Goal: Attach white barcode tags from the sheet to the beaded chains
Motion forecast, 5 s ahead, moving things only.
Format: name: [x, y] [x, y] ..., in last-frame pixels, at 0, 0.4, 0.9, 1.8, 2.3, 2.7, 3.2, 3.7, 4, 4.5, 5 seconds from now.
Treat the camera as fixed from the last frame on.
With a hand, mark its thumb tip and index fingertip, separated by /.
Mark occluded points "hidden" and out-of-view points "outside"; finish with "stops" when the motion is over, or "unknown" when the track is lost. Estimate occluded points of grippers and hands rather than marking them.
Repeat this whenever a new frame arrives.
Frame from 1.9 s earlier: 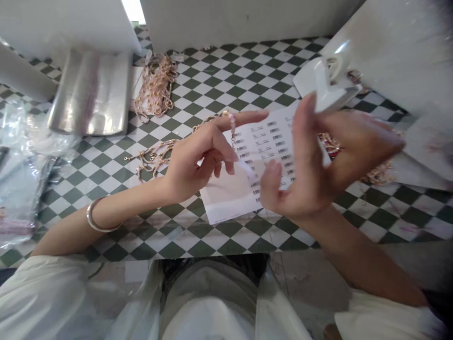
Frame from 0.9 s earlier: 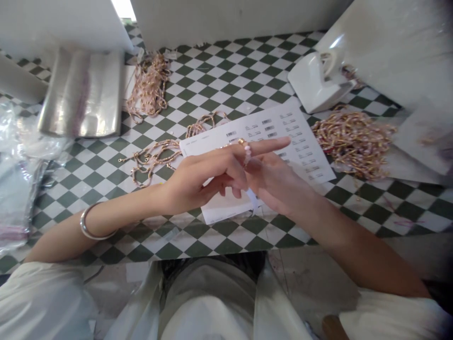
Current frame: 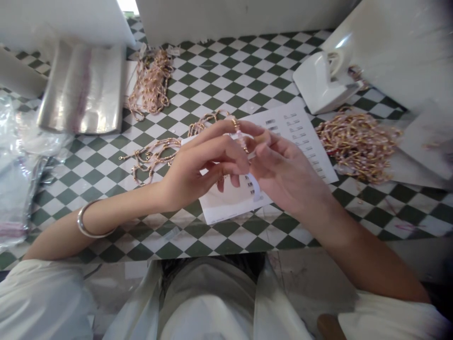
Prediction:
pink and gold beaded chain: [241, 138] [253, 149] [247, 143] [244, 145] [243, 147] [242, 142] [239, 145] [243, 140] stops
white barcode tag: [253, 183] [254, 173] [254, 155] [242, 147] [240, 144] [239, 143] [243, 145] [258, 159] stops
left hand: [245, 166]/[247, 176] [244, 157]/[243, 162] [243, 154]/[240, 150] [242, 151]/[249, 125] [240, 148]/[247, 121] [236, 146]/[247, 121] [237, 143]/[243, 124] [245, 152]/[251, 128] [245, 152]/[251, 128] [246, 152]/[255, 128] [246, 152]/[259, 130]
right hand: [259, 142]/[266, 152] [259, 136]/[260, 150] [262, 134]/[253, 138] [271, 140]/[249, 142] [277, 136]/[245, 162] [276, 139]/[235, 151] [266, 146]/[229, 152] [270, 149]/[234, 150] [270, 148]/[232, 150] [268, 152]/[233, 145] [270, 154]/[233, 146]

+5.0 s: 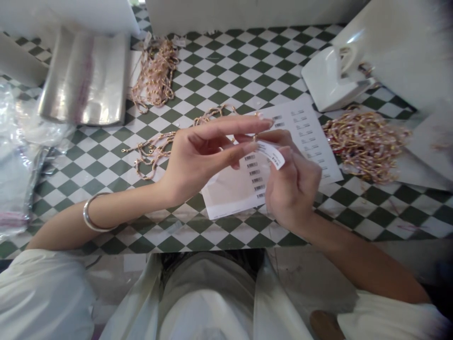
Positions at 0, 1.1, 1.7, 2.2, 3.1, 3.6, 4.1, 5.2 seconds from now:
pink and gold beaded chain: [256, 135] [251, 136] [255, 129] [254, 130] [252, 161] [165, 109] [152, 67] hidden
white barcode tag: [270, 153] [260, 152] [262, 159] [267, 153] [256, 160] [146, 3] [147, 34] hidden
left hand: [257, 145]/[274, 121] [248, 146]/[269, 128] [248, 149]/[271, 141] [246, 150]/[265, 143] [253, 161]/[245, 155] [153, 24]/[151, 42] [151, 20]/[140, 2] [177, 162]/[180, 181]
right hand: [282, 148]/[245, 138] [265, 160]/[229, 148] [243, 164]/[236, 153] [257, 149]/[235, 153] [255, 164]/[257, 161] [322, 175]/[277, 153] [231, 163]/[226, 147] [211, 183]/[195, 164]

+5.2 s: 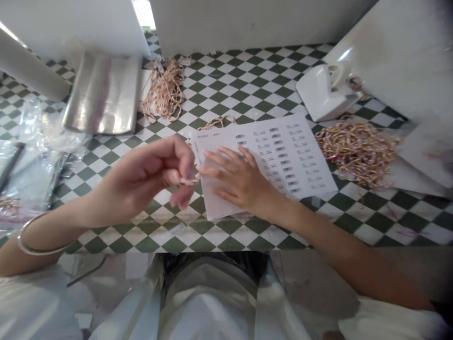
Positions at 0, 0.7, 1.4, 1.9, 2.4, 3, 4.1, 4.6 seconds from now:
pink and gold beaded chain: [191, 180] [133, 171] [173, 72] [238, 146] [240, 147] [251, 161] [228, 146] [227, 146]
right hand: [213, 187]/[199, 169] [190, 224]/[188, 230] [258, 142]/[253, 133] [266, 162]/[258, 148] [249, 173]/[252, 175] [254, 165]/[255, 172] [258, 168]/[266, 183] [254, 170]/[260, 182]

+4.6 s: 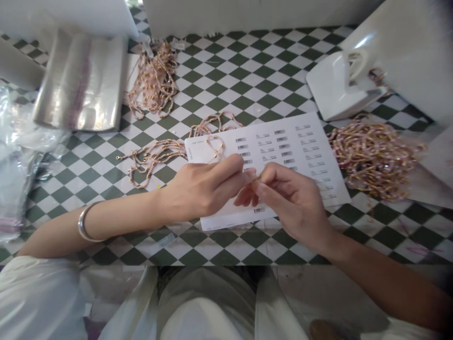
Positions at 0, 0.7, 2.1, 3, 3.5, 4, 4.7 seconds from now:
pink and gold beaded chain: [221, 151] [264, 167] [262, 168] [257, 176] [205, 106] [218, 120] [221, 126]
left hand: [243, 181]/[242, 177] [245, 173]/[244, 180] [244, 173]/[251, 169] [261, 191]/[276, 172] [201, 89]/[214, 30] [218, 143]/[233, 128] [220, 149]/[241, 138]
right hand: [252, 183]/[258, 197] [257, 178]/[272, 147] [260, 182]/[275, 145] [247, 192]/[259, 148] [262, 153]/[250, 145] [238, 153]/[232, 126] [254, 221]/[243, 187]

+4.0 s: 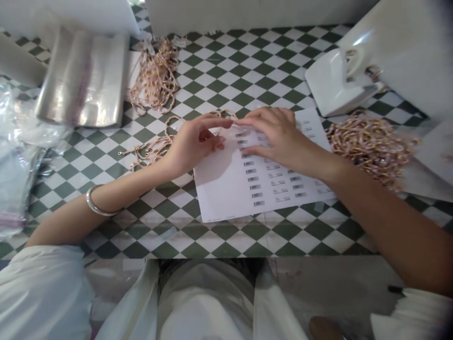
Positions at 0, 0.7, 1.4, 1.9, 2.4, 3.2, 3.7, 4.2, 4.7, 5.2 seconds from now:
white sheet of barcode labels: [263, 166] [265, 168] [265, 179] [259, 186] [256, 193] [259, 194] [259, 192] [262, 193] [278, 188] [265, 190]
pink and gold beaded chain: [219, 115] [223, 121] [229, 119] [230, 122] [230, 124] [238, 131] [238, 131] [238, 130] [239, 126] [246, 131]
white barcode tag: hidden [257, 148] [257, 148] [257, 148] [254, 154] [245, 157] [246, 155] [250, 155] [302, 134] [342, 124]
left hand: [219, 138]/[235, 123] [222, 144]/[243, 133] [219, 139]/[239, 131] [220, 143]/[243, 134] [222, 143]/[240, 138] [225, 145]/[241, 139] [221, 144]/[239, 138] [221, 143]/[239, 138] [222, 141]/[239, 131] [225, 146]/[241, 126]
right hand: [239, 148]/[233, 122] [255, 215]/[245, 180] [250, 144]/[240, 130] [250, 152]/[234, 141] [243, 157]/[233, 145] [241, 154]/[235, 156] [242, 151]/[242, 157] [246, 149]/[247, 153] [297, 112]/[310, 121] [326, 93]/[335, 88]

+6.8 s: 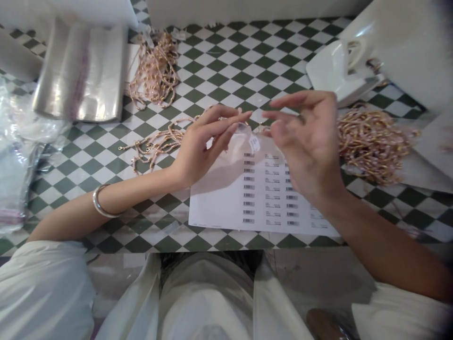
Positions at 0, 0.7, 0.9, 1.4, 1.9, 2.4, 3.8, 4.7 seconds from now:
pink and gold beaded chain: [257, 131] [254, 131] [255, 133] [247, 137] [248, 143] [248, 146] [250, 151] [240, 151]
white barcode tag: [250, 137] [265, 123] [272, 124] [274, 132] [251, 135] [249, 138] [249, 154] [245, 145]
left hand: [235, 126]/[257, 117] [243, 141]/[267, 105] [247, 144]/[273, 111] [248, 148]/[272, 100] [253, 154]/[281, 98] [253, 155]/[276, 103] [247, 164]/[286, 131] [235, 143]/[273, 129]
right hand: [264, 128]/[281, 107] [284, 118]/[294, 116] [297, 119]/[308, 115] [272, 133]/[286, 127] [256, 135]/[273, 132] [250, 137]/[276, 137] [240, 150]/[257, 137] [239, 148]/[252, 140]

